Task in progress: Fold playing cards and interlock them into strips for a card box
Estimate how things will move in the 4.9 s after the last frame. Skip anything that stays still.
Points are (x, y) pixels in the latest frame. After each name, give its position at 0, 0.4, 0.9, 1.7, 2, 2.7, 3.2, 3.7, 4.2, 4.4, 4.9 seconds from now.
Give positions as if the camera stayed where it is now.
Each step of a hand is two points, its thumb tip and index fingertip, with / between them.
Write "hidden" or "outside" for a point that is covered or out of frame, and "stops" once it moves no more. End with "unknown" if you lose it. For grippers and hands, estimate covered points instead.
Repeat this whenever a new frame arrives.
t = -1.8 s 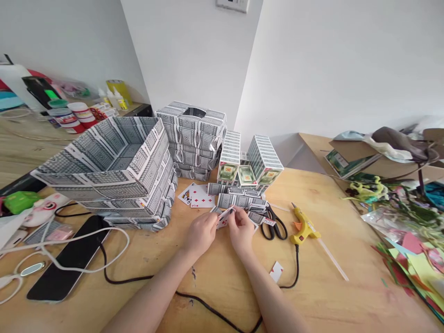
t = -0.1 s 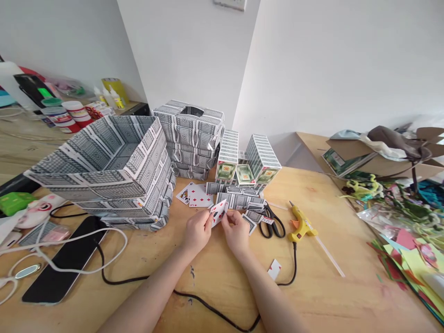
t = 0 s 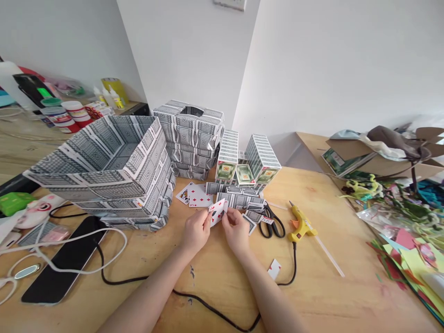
red diamond playing card: (217, 213) (217, 213) (218, 214) (216, 218) (216, 219) (212, 218) (208, 221) (211, 219) (214, 220) stops
left hand: (211, 215)/(208, 225) (211, 215)/(208, 226) (212, 216)/(208, 226) (213, 213)/(207, 224) (213, 213)/(207, 225) (217, 214)/(213, 213) (217, 216)/(213, 214) (215, 210)/(215, 210) stops
right hand: (225, 215)/(222, 211) (225, 216)/(220, 216) (227, 213)/(223, 217) (224, 213)/(223, 223) (223, 214)/(223, 222) (216, 219)/(214, 222) (213, 222)/(211, 225) (217, 219)/(211, 219) (222, 216)/(220, 212) (224, 215)/(222, 216) (224, 216)/(224, 215)

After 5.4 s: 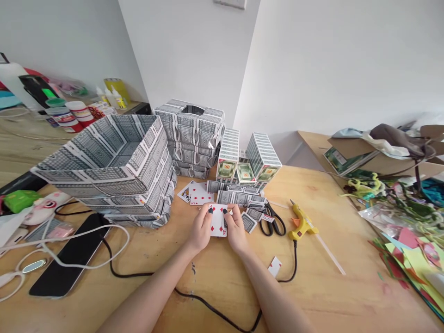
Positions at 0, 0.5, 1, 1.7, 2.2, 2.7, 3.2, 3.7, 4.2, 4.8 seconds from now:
red diamond playing card: (218, 221) (218, 222) (218, 226) (218, 224) (216, 220) (216, 220) (216, 219) (216, 215) (218, 217) (216, 211)
left hand: (212, 213)/(219, 208) (211, 212)/(217, 209) (208, 215)/(215, 217) (215, 212)/(215, 216) (211, 215)/(215, 218) (211, 214)/(215, 217) (214, 214)/(216, 216) (217, 212)/(213, 202) (219, 214)/(213, 206) (211, 209)/(213, 208)
right hand: (226, 213)/(226, 212) (225, 213)/(224, 212) (224, 216)/(224, 216) (222, 212)/(224, 216) (218, 215)/(216, 217) (221, 219)/(216, 214) (220, 214)/(219, 215) (224, 210)/(225, 214) (226, 210)/(224, 211) (218, 216)/(220, 212)

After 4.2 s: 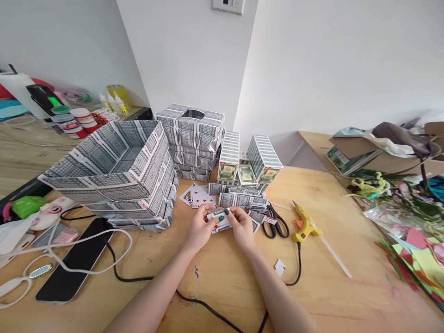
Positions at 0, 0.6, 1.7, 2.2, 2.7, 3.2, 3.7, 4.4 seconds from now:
left hand: (221, 217)/(215, 209) (213, 212)/(215, 211) (212, 217)/(219, 214) (211, 217)/(214, 217) (208, 217)/(215, 217) (215, 216)/(218, 218) stops
right hand: (228, 212)/(227, 214) (220, 219)/(222, 215) (227, 219)/(226, 219) (225, 219)/(226, 218) (223, 216)/(220, 227) (222, 217)/(219, 228) (223, 217)/(218, 227) (223, 217)/(215, 218)

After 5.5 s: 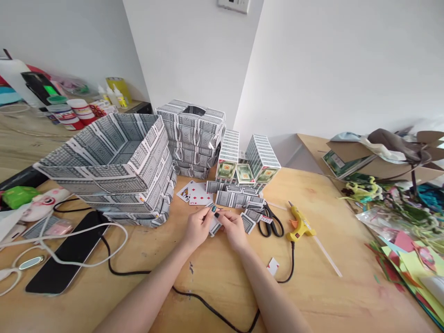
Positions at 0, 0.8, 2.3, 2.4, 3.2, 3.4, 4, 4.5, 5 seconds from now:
red diamond playing card: (215, 222) (213, 219) (215, 214) (215, 214) (214, 214) (214, 215) (212, 212) (218, 214) (218, 215)
left hand: (215, 212)/(219, 213) (210, 207)/(213, 213) (209, 211)/(211, 207) (209, 212)/(212, 209) (209, 212)/(212, 212) (209, 213)/(212, 213) (205, 209)/(207, 207) (213, 216)/(216, 204) (213, 219)/(218, 209)
right hand: (218, 215)/(213, 216) (219, 221)/(210, 216) (219, 215)/(222, 205) (220, 214)/(222, 207) (222, 216)/(218, 212) (222, 216)/(218, 213) (220, 215)/(217, 207) (226, 210)/(224, 212) (226, 213)/(224, 214)

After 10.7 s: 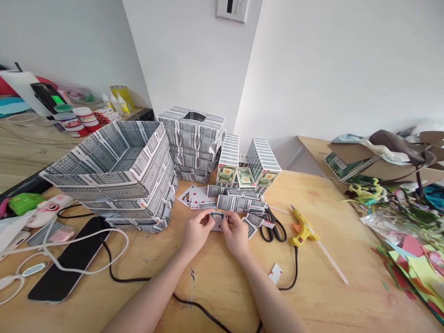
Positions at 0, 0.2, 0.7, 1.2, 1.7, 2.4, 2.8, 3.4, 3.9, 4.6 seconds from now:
left hand: (211, 218)/(216, 211) (209, 218)/(215, 211) (215, 219)/(221, 211) (209, 212)/(213, 211) (205, 211)/(209, 206) (216, 227)/(215, 229) (218, 230)/(220, 221) (220, 229)/(222, 210) stops
right hand: (225, 219)/(220, 216) (225, 219)/(221, 216) (226, 219)/(221, 215) (221, 219)/(217, 216) (220, 221)/(211, 224) (226, 213)/(220, 215) stops

